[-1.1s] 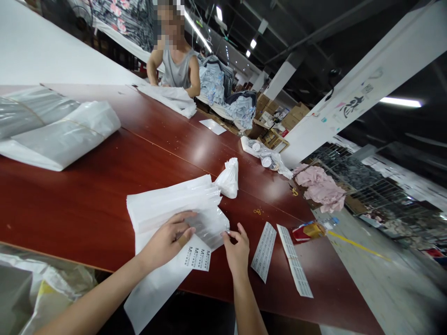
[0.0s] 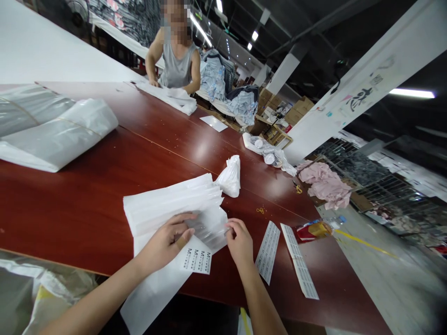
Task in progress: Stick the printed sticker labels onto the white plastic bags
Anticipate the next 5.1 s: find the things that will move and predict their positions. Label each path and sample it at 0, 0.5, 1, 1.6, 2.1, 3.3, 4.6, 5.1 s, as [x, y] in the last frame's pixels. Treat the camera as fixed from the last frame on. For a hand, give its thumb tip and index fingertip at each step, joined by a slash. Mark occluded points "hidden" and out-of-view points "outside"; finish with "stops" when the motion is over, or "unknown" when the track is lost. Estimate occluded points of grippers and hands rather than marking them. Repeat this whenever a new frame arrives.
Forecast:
nearly empty sticker backing sheet: [163, 287] [180, 328] [176, 272] [179, 279] [174, 283] [177, 312] [164, 291] [163, 290]
stack of white plastic bags: [175, 208] [176, 225] [173, 211] [173, 211] [173, 211] [175, 218] [174, 213] [174, 213]
left hand: [194, 232]/[186, 247] [206, 287]/[203, 289] [194, 216]/[190, 232] [197, 221]/[185, 236] [196, 223]/[188, 235] [206, 274]/[205, 275] [196, 229]/[188, 243] [195, 228]/[186, 242]
right hand: [232, 231]/[225, 228] [201, 235]/[191, 232] [210, 207]/[206, 206] [209, 234]/[207, 224] [239, 224]/[235, 223] [157, 243]/[159, 239] [234, 214]/[233, 213] [220, 221]/[218, 215]

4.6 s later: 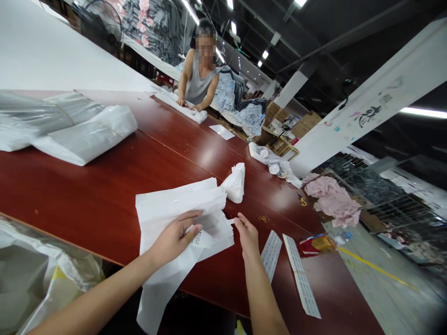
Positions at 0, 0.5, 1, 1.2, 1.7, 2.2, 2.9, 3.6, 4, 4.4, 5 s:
nearly empty sticker backing sheet: [168, 282] [166, 281] [167, 301] [169, 301] [163, 274] [156, 286] [156, 283] [151, 286] [166, 304] [155, 285] [159, 283]
left hand: [200, 226]/[192, 240] [200, 225]/[190, 239] [207, 265]/[203, 264] [205, 268]/[204, 267] [197, 226]/[189, 236] [196, 224]/[184, 237] [196, 224]/[185, 238] [197, 229]/[193, 242] [203, 271]/[199, 271] [198, 223]/[189, 237] [198, 226]/[191, 239]
right hand: [237, 217]/[235, 217] [223, 223]/[221, 218] [201, 225]/[200, 224] [152, 229]/[157, 224] [199, 238]/[195, 236] [214, 233]/[212, 234] [224, 224]/[224, 220] [225, 223]/[219, 221] [153, 235]/[155, 229] [194, 233]/[200, 232] [213, 244]/[213, 244]

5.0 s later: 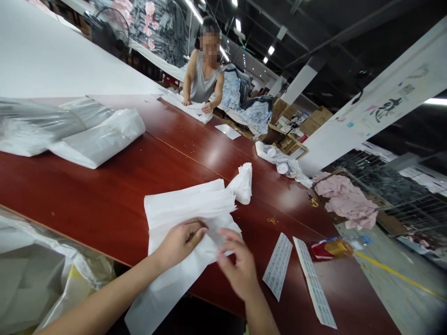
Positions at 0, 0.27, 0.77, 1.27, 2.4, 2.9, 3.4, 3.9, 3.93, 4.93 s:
nearly empty sticker backing sheet: [168, 287] [171, 285] [168, 287] [185, 312] hidden hidden hidden hidden hidden hidden
full printed sticker label sheet: [277, 265] [277, 265] [277, 265] [277, 265] [277, 265] [277, 265] [277, 265] [277, 265] [277, 265] [206, 246]
stack of white plastic bags: [189, 212] [189, 212] [189, 212] [189, 220] [199, 225] stops
left hand: [206, 229]/[199, 242] [207, 234]/[197, 247] [206, 231]/[200, 244] [212, 277]/[208, 277] unknown
right hand: [221, 248]/[221, 248] [245, 226]/[242, 227] [235, 232]/[231, 228] [171, 238]/[171, 230] [221, 245]/[217, 235] [222, 248]/[221, 241] [224, 242]/[222, 236] [269, 268]/[266, 255] [271, 276]/[271, 262] [186, 276]/[176, 277]

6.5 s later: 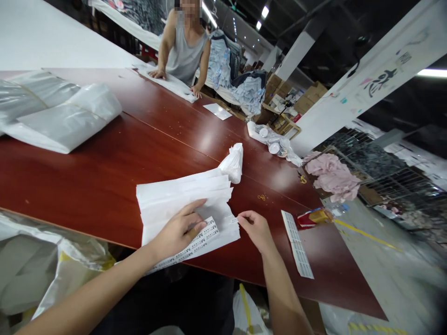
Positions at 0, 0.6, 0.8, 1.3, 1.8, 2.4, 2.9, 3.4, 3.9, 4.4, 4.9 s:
full printed sticker label sheet: [185, 248] [184, 249] [166, 267] [165, 261] [168, 261] [166, 261] [167, 267] [216, 264] [162, 263] stops
left hand: [205, 225]/[199, 233] [204, 223]/[202, 231] [210, 252]/[211, 249] [202, 222]/[202, 228] [205, 221]/[194, 232] [204, 223]/[193, 234] [207, 236]/[200, 244] [210, 256]/[210, 256] [208, 226]/[199, 237] [201, 221]/[191, 234] [199, 221]/[191, 234]
right hand: [240, 216]/[239, 217] [232, 220]/[228, 220] [217, 221]/[211, 216] [210, 208]/[206, 205] [213, 236]/[209, 235] [233, 226]/[236, 216] [231, 223]/[223, 220] [175, 202]/[175, 205] [207, 235]/[203, 230] [241, 223]/[240, 223] [230, 223]/[230, 217]

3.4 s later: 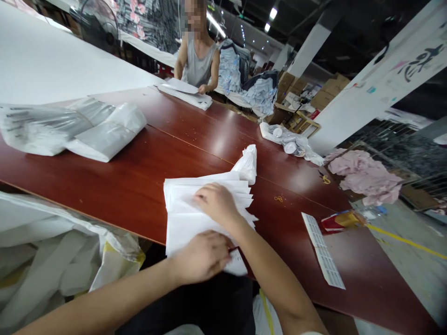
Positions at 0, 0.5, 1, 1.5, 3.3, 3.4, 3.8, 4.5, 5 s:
full printed sticker label sheet: [234, 264] [185, 260] [188, 259] [188, 258] hidden [217, 225] [217, 223] [195, 257] [196, 257]
stack of white plastic bags: [204, 211] [205, 201] stops
left hand: [229, 253]/[229, 254] [225, 225]/[218, 235] [218, 219]/[209, 231] [217, 219]/[210, 231] [223, 217]/[214, 220] [224, 212]/[214, 217] [219, 208]/[211, 217] [218, 211]/[219, 209] [219, 211]/[218, 216]
right hand: [194, 201]/[194, 204] [225, 233]/[220, 228] [258, 223]/[257, 223] [247, 224]/[246, 217] unknown

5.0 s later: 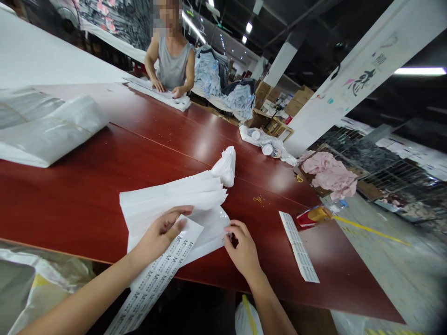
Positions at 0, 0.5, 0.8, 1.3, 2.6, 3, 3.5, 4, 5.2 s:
full printed sticker label sheet: [158, 277] [193, 270] [116, 311] [147, 276] [161, 273] [160, 271] [192, 297] [153, 284] [150, 292]
stack of white plastic bags: [175, 207] [175, 207] [177, 218] [174, 205] [174, 205] [174, 205] [171, 216] [173, 210] [173, 210]
left hand: [188, 219]/[190, 224] [197, 258]/[198, 262] [195, 293]/[203, 288] [190, 211]/[185, 226] [184, 215]/[191, 211] [185, 215]/[188, 223] [200, 285]/[201, 286] [186, 224]/[183, 234] [191, 248]/[194, 253]
right hand: [229, 236]/[226, 230] [225, 233]/[217, 230] [163, 243]/[157, 235] [208, 230]/[194, 217] [232, 227]/[232, 227] [229, 228]/[222, 224] [169, 236]/[162, 229] [194, 231]/[189, 225] [223, 221]/[217, 221]

